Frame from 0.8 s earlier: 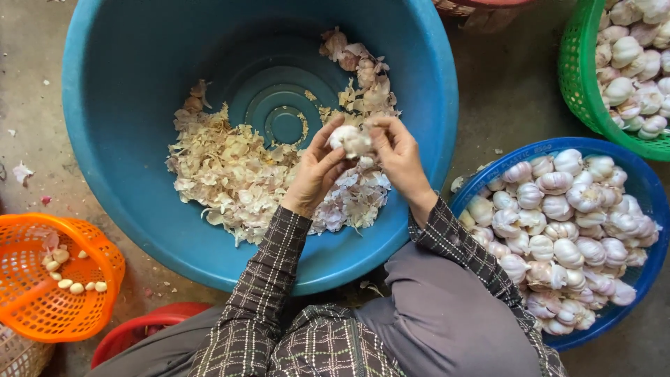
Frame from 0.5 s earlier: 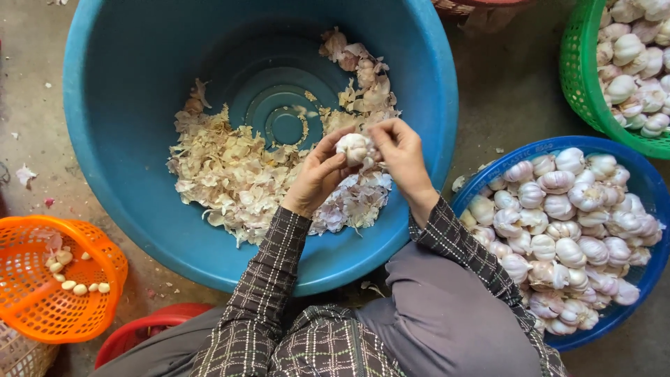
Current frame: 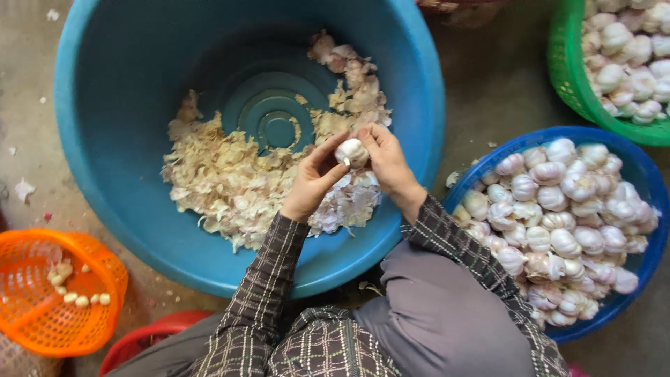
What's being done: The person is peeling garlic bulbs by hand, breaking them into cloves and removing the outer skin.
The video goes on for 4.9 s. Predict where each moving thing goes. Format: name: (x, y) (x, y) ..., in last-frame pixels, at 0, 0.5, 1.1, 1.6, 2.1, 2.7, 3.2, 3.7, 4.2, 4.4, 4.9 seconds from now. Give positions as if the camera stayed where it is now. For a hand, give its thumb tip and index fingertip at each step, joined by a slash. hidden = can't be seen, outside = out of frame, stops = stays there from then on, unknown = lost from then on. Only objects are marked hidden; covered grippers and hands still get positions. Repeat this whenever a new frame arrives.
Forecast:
white garlic bulb: (352, 153) (547, 149) hidden hidden hidden hidden hidden hidden hidden hidden hidden
small pinkish garlic bulb: hidden (321, 50) (341, 131) (338, 142) (335, 141) hidden hidden hidden hidden hidden hidden
purple-tinged garlic bulb: (578, 185) (578, 185) (578, 185) (578, 185) (578, 185) (578, 185) (578, 185) (620, 145) (516, 177) hidden hidden
ridged white garlic bulb: hidden hidden hidden hidden hidden hidden hidden hidden (328, 136) (317, 132) (315, 139)
left hand: (352, 169)/(346, 131) (325, 83)/(331, 49) (323, 114)/(330, 93) (326, 143)/(332, 129) (342, 156)/(334, 124) (341, 136)/(348, 111) (337, 146)/(338, 117) (335, 155)/(339, 130) (338, 150)/(335, 125) (320, 133)/(320, 117) (305, 142)/(302, 131)
right hand: (365, 125)/(353, 137) (523, 151)/(540, 130) (353, 151)/(355, 118) (345, 152)/(342, 133) (344, 146)/(342, 124) (390, 89)/(385, 49) (473, 131)/(475, 113) (600, 152)/(620, 133) (518, 180)/(519, 164) (512, 165)/(518, 146) (335, 148)/(333, 115)

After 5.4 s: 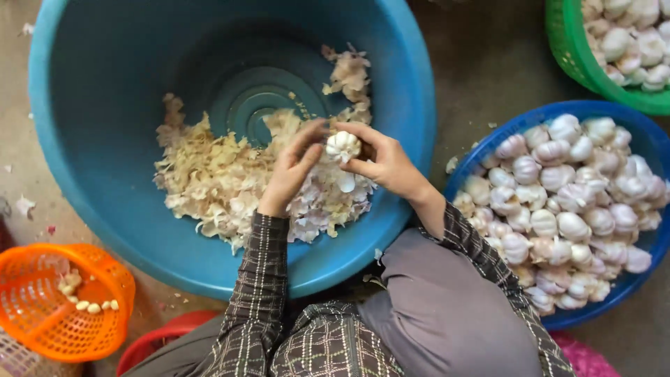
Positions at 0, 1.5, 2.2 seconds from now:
small white garlic bulb: hidden (282, 142) (339, 140)
left hand: (325, 149)/(324, 122) (291, 151)/(284, 126) (329, 162)/(335, 143)
right hand: (341, 167)/(337, 125) (554, 164)/(582, 141) (341, 148)/(336, 122)

